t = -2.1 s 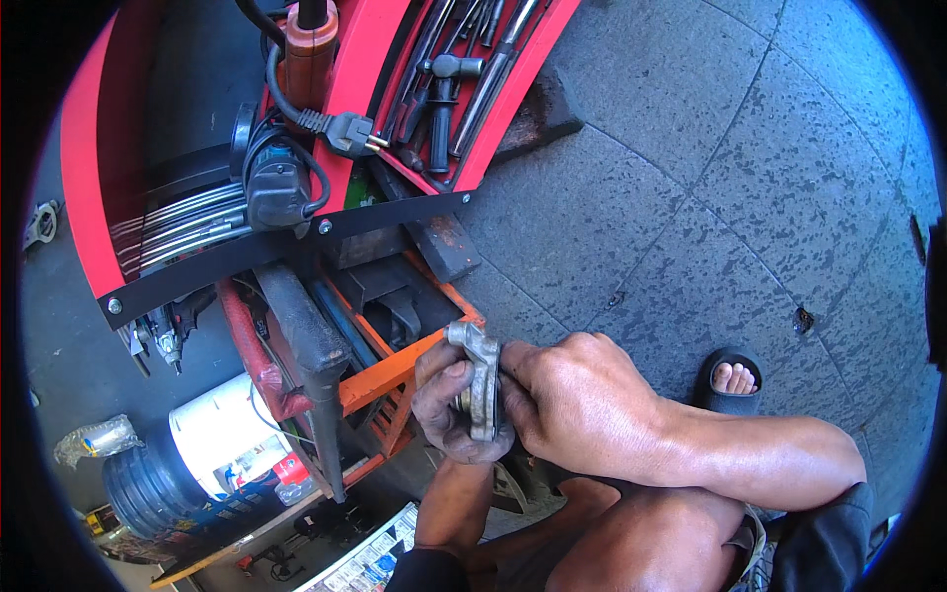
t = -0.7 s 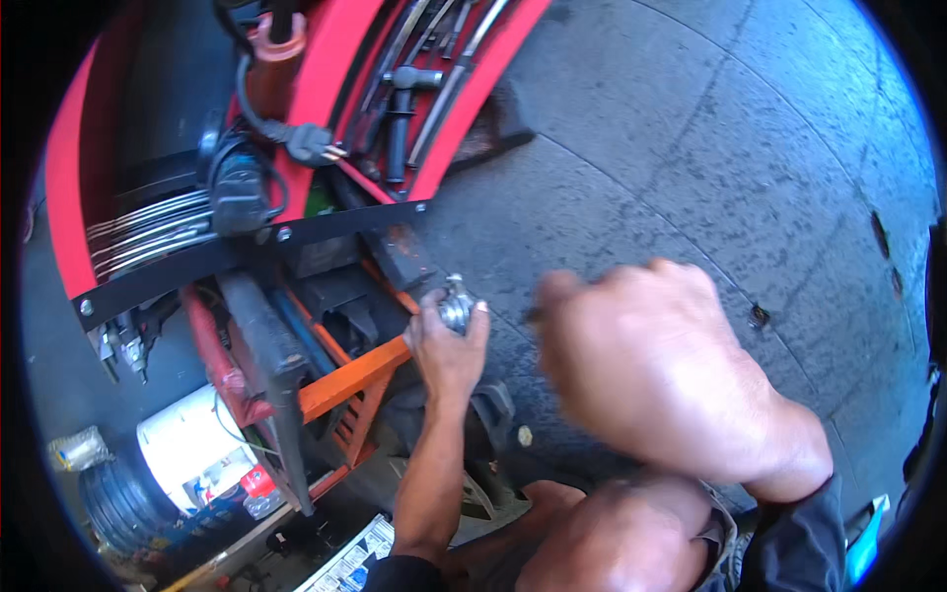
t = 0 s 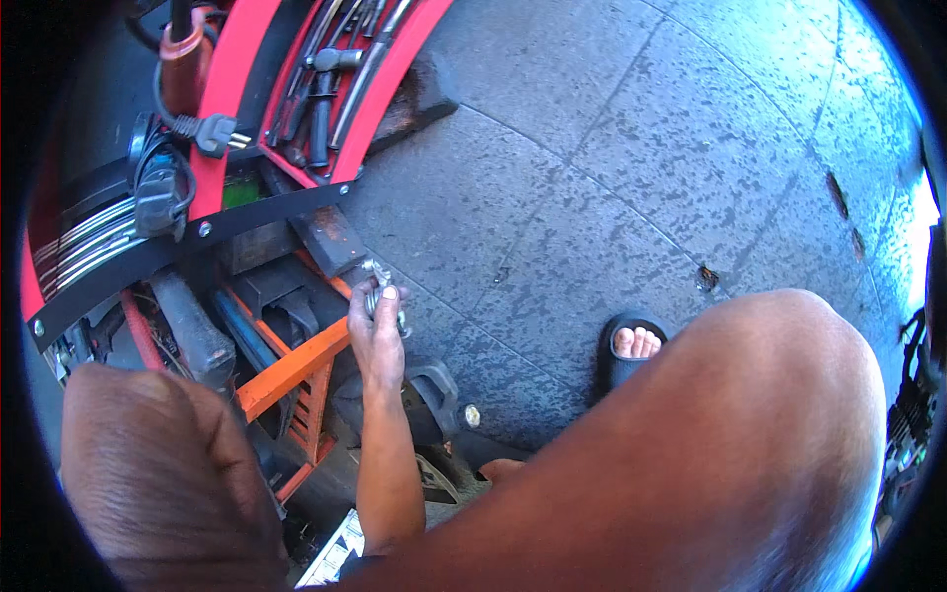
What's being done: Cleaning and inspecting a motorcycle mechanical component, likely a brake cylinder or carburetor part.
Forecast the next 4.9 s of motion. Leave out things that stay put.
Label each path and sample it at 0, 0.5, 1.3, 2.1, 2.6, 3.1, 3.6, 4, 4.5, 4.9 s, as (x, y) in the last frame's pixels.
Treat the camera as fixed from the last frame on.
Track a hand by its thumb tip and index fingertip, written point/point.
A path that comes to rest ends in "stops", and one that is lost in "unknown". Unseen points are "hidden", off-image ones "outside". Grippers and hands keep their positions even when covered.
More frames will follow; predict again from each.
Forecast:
cast metal pump housing: (380, 297) (344, 331) (335, 368) (318, 373) (322, 375) (330, 376) (330, 371) (326, 374) (334, 379) (332, 382)
small flat scraper blade: (436, 307) (438, 317) hidden (373, 369) (411, 372) (369, 352) (360, 360) (356, 360) (359, 374) (361, 387)
left hand: (392, 288)/(387, 280) (339, 374)/(333, 295) (369, 425)/(331, 339) (323, 442)/(296, 344) (332, 447)/(305, 346) (343, 444)/(314, 341) (343, 433)/(311, 333) (343, 442)/(309, 336) (368, 450)/(322, 349) (347, 453)/(307, 349)
right hand: (399, 518)/(408, 491) (460, 322)/(474, 315) (384, 371)/(400, 359) (405, 373)/(413, 363) (424, 382)/(404, 363) (385, 372)/(397, 364) (382, 380)/(397, 362) (380, 376)/(393, 359) (385, 387)/(397, 373) (379, 388)/(391, 375)

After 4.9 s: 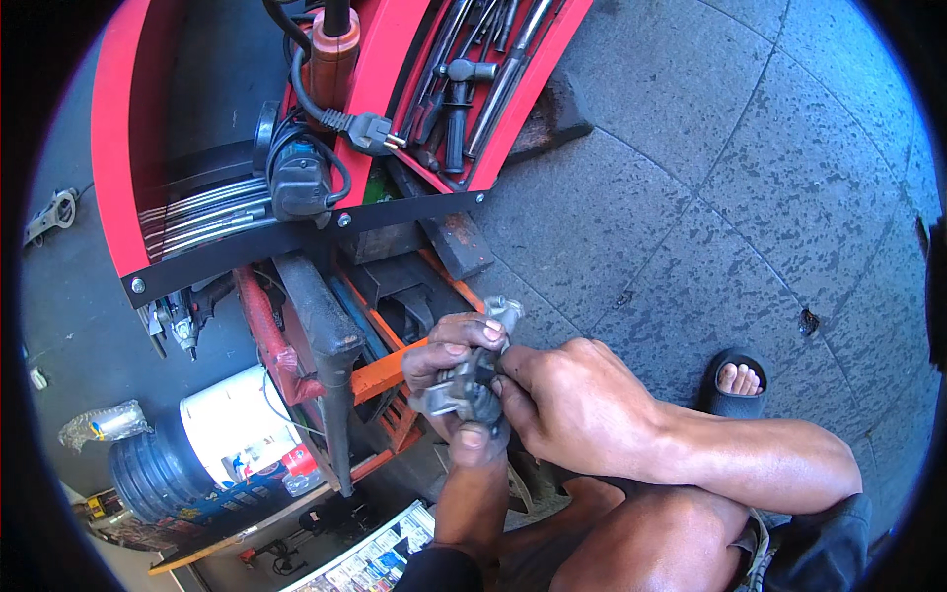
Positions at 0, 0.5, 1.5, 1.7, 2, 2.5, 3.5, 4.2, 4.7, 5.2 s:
cast metal pump housing: (473, 382) (463, 390) (476, 424) (477, 418) (471, 406) (473, 416) (480, 394) (481, 401) (489, 386) (476, 398)
small flat scraper blade: (496, 390) (499, 406) (506, 413) (508, 414) (510, 417) (516, 420) hidden (516, 403) (514, 397) (512, 391)
left hand: (477, 449)/(450, 348) (449, 461)/(449, 356) (456, 479)/(477, 391) (438, 442)/(478, 368) (421, 423)/(470, 357) (424, 446)/(470, 373) (438, 406)/(477, 348) (433, 411)/(480, 354) (445, 398)/(487, 345) (424, 409)/(458, 341)
right hand: (511, 392)/(523, 382) (548, 432)/(519, 400) (559, 453)/(529, 444) (558, 445)/(531, 432) (561, 445)/(519, 426) (551, 452)/(516, 436) (548, 428)/(512, 391) (551, 445)/(515, 419) (562, 442)/(520, 408) (542, 405)/(524, 381)

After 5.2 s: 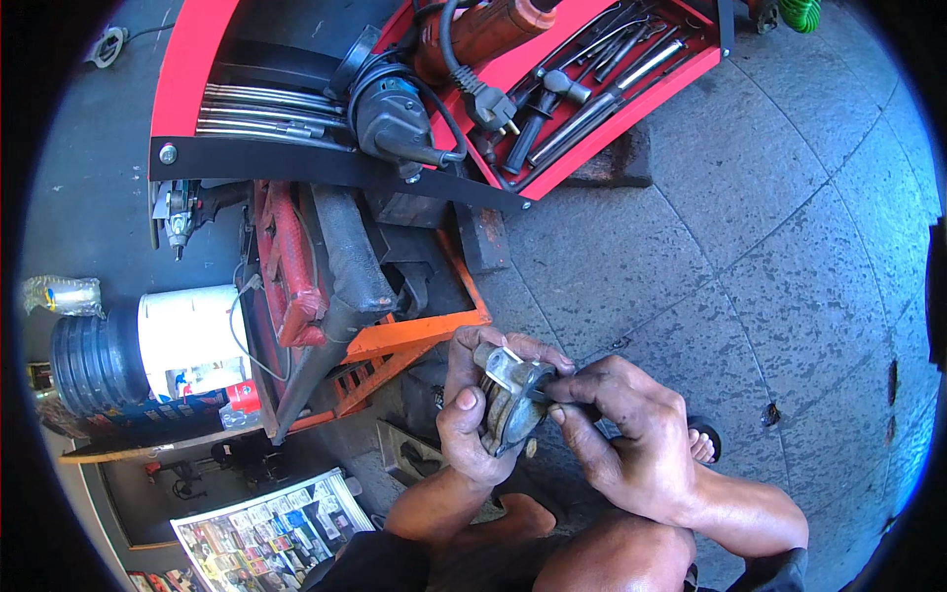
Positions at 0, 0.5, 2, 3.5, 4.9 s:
cast metal pump housing: (512, 398) (513, 396) (514, 370) (514, 386) (555, 383)
small flat scraper blade: (542, 400) hidden hidden (591, 408) (621, 347)
left hand: (463, 396)/(502, 338) (475, 405)/(508, 347) (477, 375)/(511, 334) (434, 347)/(500, 345) (502, 362)/(547, 340)
right hand: (563, 419)/(558, 394) (550, 420)/(545, 399) (545, 393)/(550, 381) (598, 419)/(598, 403) (625, 357)/(624, 349)

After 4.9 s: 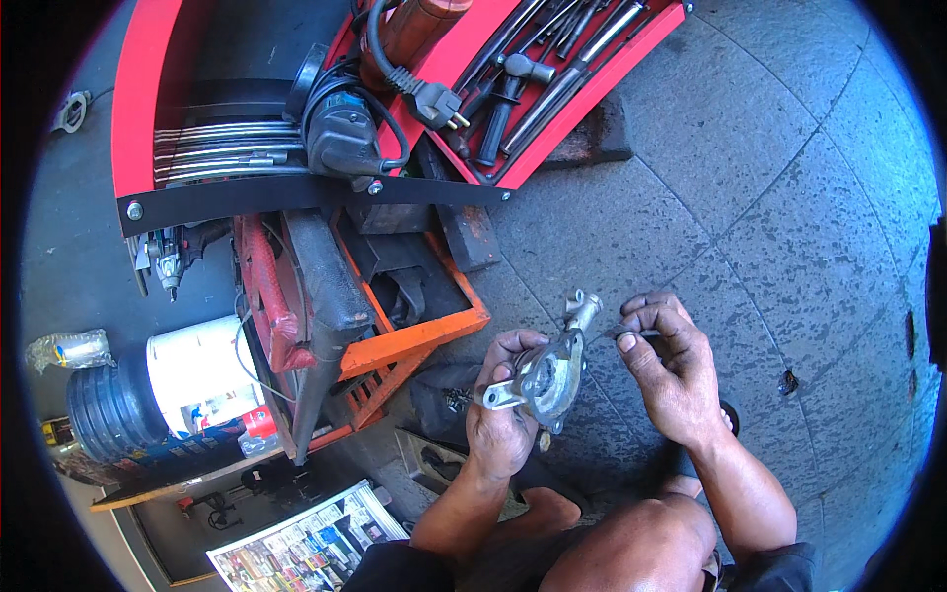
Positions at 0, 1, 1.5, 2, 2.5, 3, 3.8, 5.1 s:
cast metal pump housing: (546, 379) (537, 383) (540, 385) (539, 389) (543, 381) (528, 385) (538, 378) (538, 373)
small flat scraper blade: (616, 333) (561, 375) (555, 375) (546, 374) (548, 376) (550, 379) hidden (567, 377)
left hand: (486, 365)/(535, 335) (487, 399)/(515, 346) (501, 405)/(513, 347) (495, 415)/(518, 361) (510, 427)/(522, 363) (487, 407)/(501, 352) (505, 408)/(517, 352) (497, 410)/(527, 344)
right hand: (620, 343)/(619, 334) (582, 389)/(578, 369) (573, 392)/(571, 368) (573, 417)/(565, 380) (573, 421)/(570, 394) (570, 397)/(570, 370) (566, 397)/(568, 383) (571, 395)/(578, 373)

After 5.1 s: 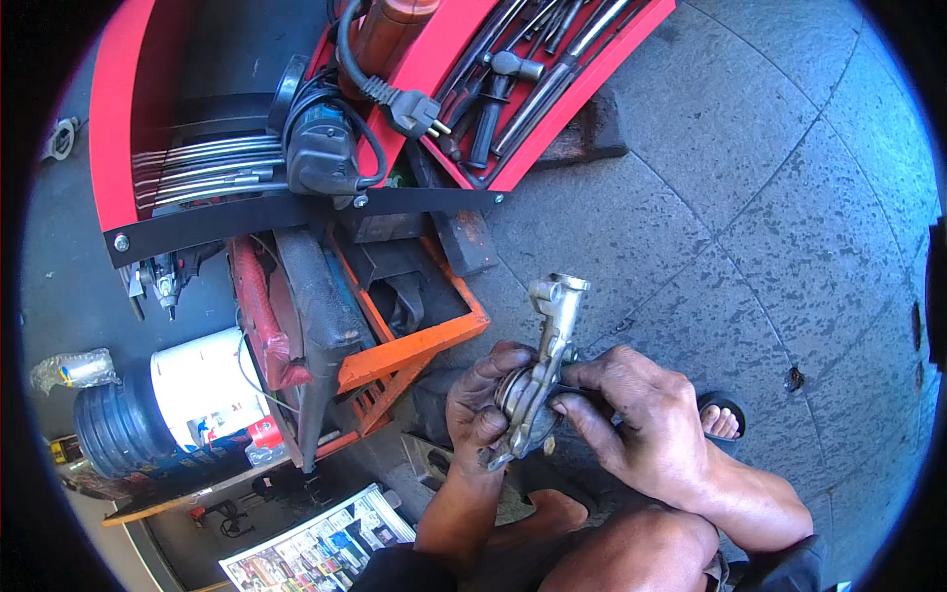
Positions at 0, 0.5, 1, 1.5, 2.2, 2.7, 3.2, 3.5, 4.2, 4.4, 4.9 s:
cast metal pump housing: (534, 385) (537, 382) (529, 382) (504, 370) (507, 399) (530, 411) (528, 418) (523, 393) (489, 382) (485, 388) (442, 390)
small flat scraper blade: (562, 389) (562, 390) (593, 385) (620, 380) (608, 404) (596, 398) (596, 395) (634, 349) hidden hidden hidden
left hand: (492, 425)/(522, 354) (501, 421)/(515, 355) (483, 419)/(495, 346) (446, 373)/(487, 340) (461, 378)/(509, 356) (447, 406)/(538, 375) (448, 417)/(536, 381) (452, 373)/(530, 358) (429, 399)/(499, 339) (419, 388)/(494, 341) (371, 383)/(445, 345)
right hand: (567, 408)/(574, 385) (563, 402)/(578, 398) (546, 407)/(555, 428) (624, 386)/(627, 399) (616, 413)/(615, 400) (600, 412)/(601, 400) (604, 411)/(604, 400) (642, 360)/(647, 362) (671, 331)/(686, 328) (675, 320)/(689, 316) (680, 301)/(693, 294)

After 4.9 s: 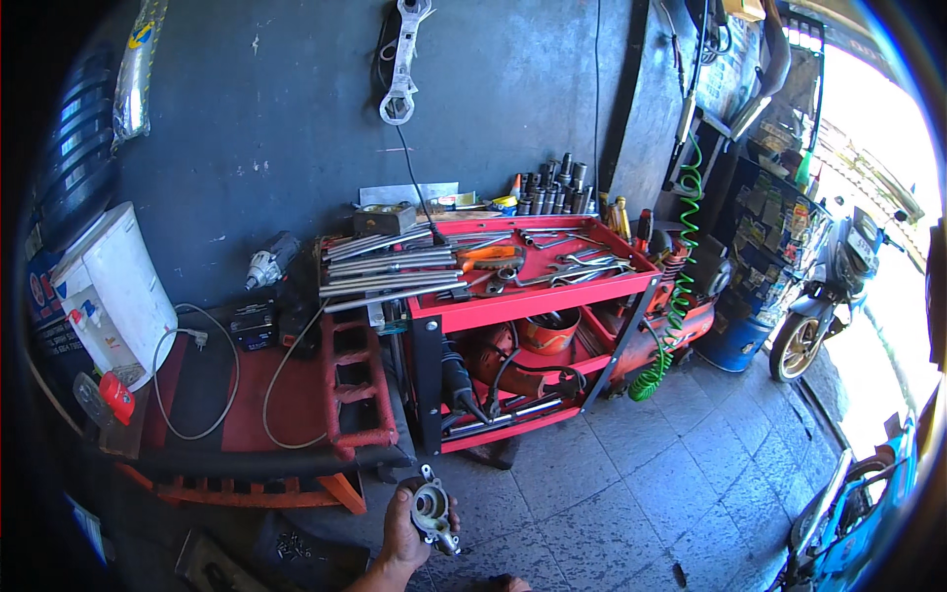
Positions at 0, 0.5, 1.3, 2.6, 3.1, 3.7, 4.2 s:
cast metal pump housing: (431, 509) (344, 446) (355, 422) (363, 452) stops
yellow and black screwdriver: (613, 221) (613, 221) hidden (425, 486) (419, 489) stops
left hand: (392, 485)/(436, 492) (287, 432)/(351, 421) (313, 413)/(362, 395) (334, 502)/(342, 418) (342, 502)/(340, 412) (360, 497)/(351, 422) (346, 497)/(347, 424)
right hand: (488, 561)/(496, 563) (598, 456)/(598, 459) (685, 246)/(690, 241) (497, 471)/(447, 471) (494, 477)/(439, 475) (486, 459)/(429, 469) (491, 470)/(437, 473)

